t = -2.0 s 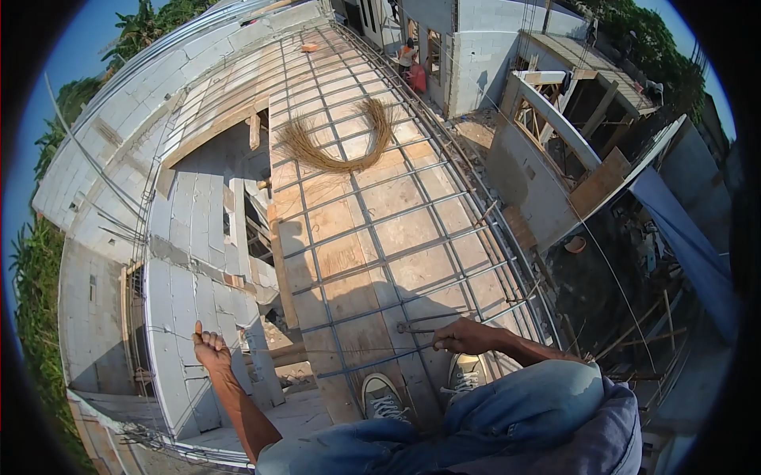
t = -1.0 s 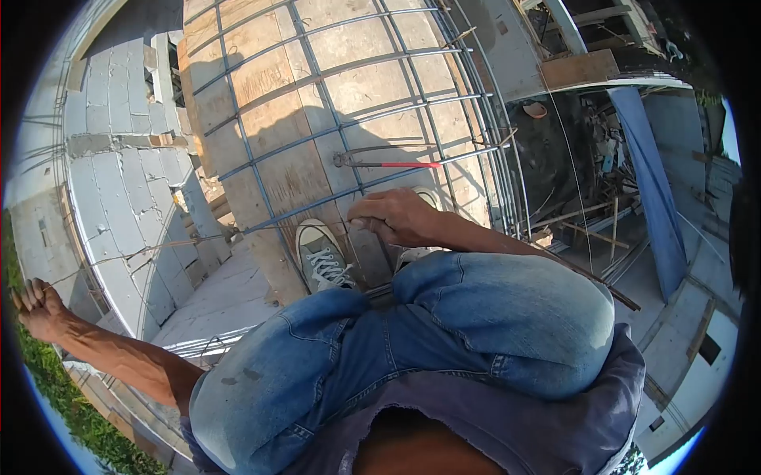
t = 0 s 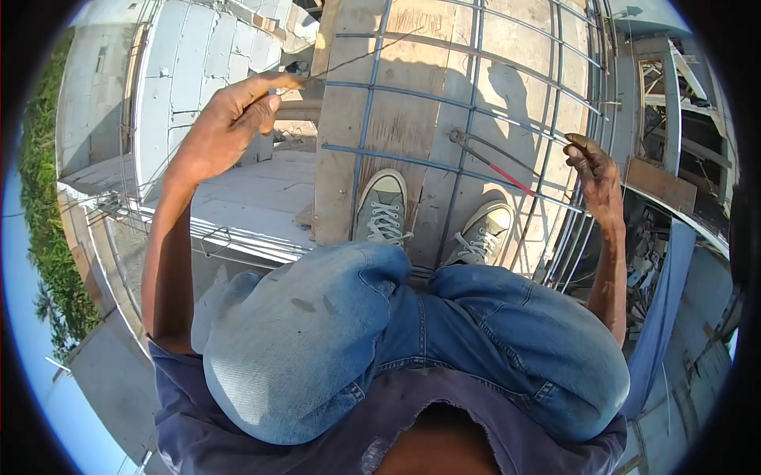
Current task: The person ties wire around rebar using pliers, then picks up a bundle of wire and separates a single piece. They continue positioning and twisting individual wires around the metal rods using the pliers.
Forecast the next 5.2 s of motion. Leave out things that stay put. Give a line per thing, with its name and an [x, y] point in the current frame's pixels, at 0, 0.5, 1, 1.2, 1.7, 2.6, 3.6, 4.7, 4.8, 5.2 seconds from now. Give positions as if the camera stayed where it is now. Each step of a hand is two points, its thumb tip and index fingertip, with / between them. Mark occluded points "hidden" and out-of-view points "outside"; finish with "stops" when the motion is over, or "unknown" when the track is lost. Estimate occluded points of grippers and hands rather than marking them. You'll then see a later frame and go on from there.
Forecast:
single thin tie wire: [363, 56] [332, 184] [328, 178] [330, 177] [341, 167] [344, 163] [364, 138] [404, 179] [412, 181] [422, 198]
left hand: [273, 97]/[293, 84] [302, 208]/[313, 200] [296, 209]/[306, 202] [296, 209]/[306, 203] [315, 190]/[326, 184] [322, 181]/[329, 180] [363, 123]/[362, 123] [342, 158]/[353, 165] [343, 153]/[358, 158] [345, 149]/[359, 152]
right hand: [572, 151]/[570, 141] [457, 110]/[454, 106] [379, 145]/[373, 145] [381, 146]/[375, 146] [375, 147]/[372, 144] [372, 145]/[377, 140] [361, 158]/[358, 153] [383, 136]/[395, 127] [426, 134]/[436, 121] [493, 178]/[504, 157]

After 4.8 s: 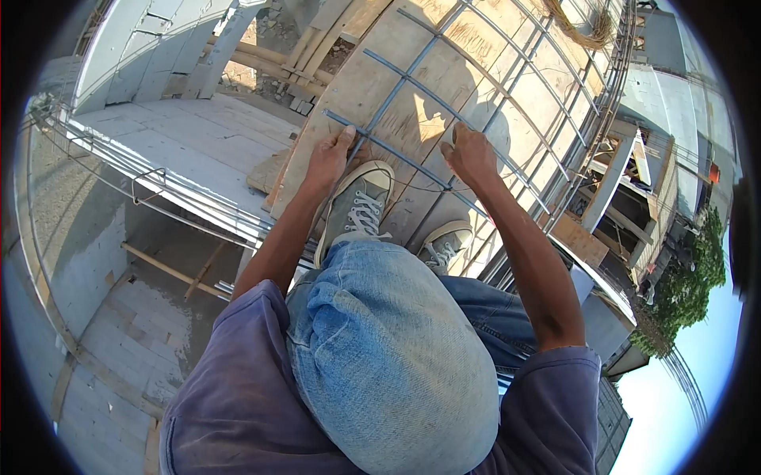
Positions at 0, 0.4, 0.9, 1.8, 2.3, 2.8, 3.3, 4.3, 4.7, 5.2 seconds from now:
red-handled pliers: hidden [475, 175] [475, 183] [421, 189] [421, 159] [400, 144] [368, 140] [430, 143] [419, 126] [425, 141]
single thin tie wire: [410, 184] [415, 205] [418, 210] [413, 201] [409, 198] [406, 196] [406, 195] hidden hidden hidden
left hand: [351, 130]/[359, 140] [353, 126]/[363, 134] [351, 126]/[365, 133] [352, 126]/[363, 130] [351, 127]/[363, 134] [354, 130]/[364, 133] [354, 130]/[364, 133] [415, 141]/[405, 117] [417, 137]/[411, 122] [436, 151]/[428, 127]
right hand: [444, 147]/[456, 140] [474, 203]/[487, 189] [470, 181]/[478, 179] [439, 187]/[439, 187] [445, 176]/[428, 159] [427, 159]/[406, 148] [397, 152]/[394, 150] [417, 152]/[424, 153] [441, 127]/[442, 111] [448, 137]/[450, 131]

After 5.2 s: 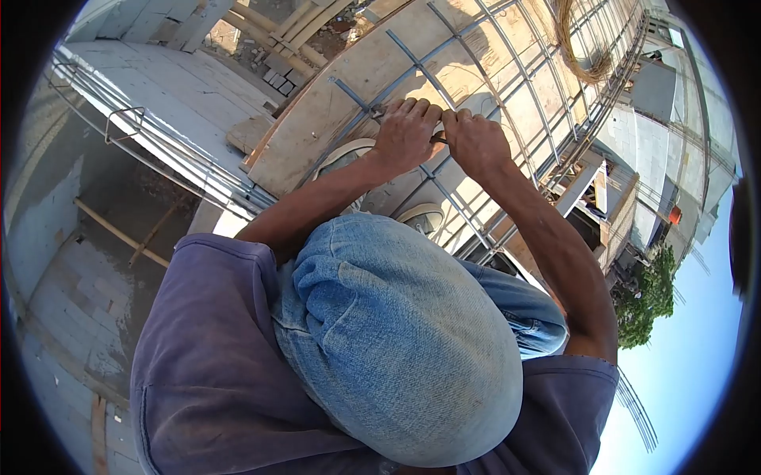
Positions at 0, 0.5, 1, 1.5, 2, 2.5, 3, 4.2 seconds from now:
red-handled pliers: [430, 128] [434, 106] [419, 113] [436, 110] [424, 115] [448, 111] [469, 84] [585, 158]
left hand: [437, 140]/[436, 115] [446, 124]/[445, 116] [439, 131]/[430, 126] [449, 126]/[434, 112] [436, 146]/[439, 138] [449, 111]/[446, 101] [442, 27]/[460, 40] [620, 150]/[591, 122]
right hand: [454, 129]/[457, 124] [461, 130]/[455, 109] [459, 111]/[454, 94] [455, 126]/[462, 121] [459, 123]/[467, 123] [461, 129]/[479, 131] [483, 144]/[511, 118] [550, 173]/[543, 130]

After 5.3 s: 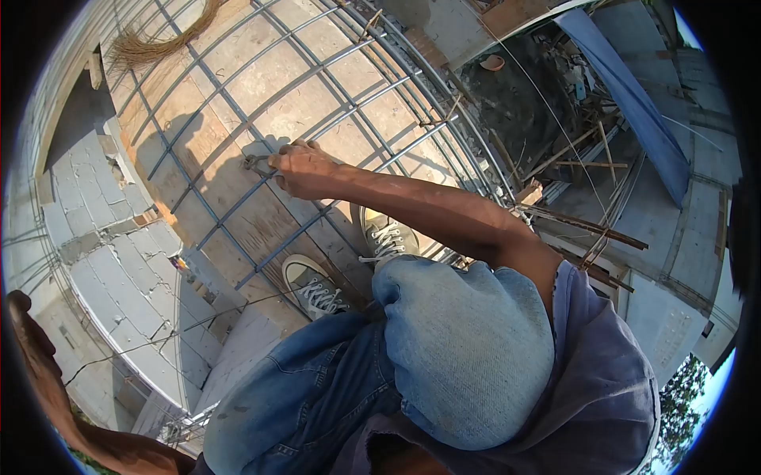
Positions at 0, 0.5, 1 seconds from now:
single thin tie wire: [160, 340] [121, 375] [442, 163]

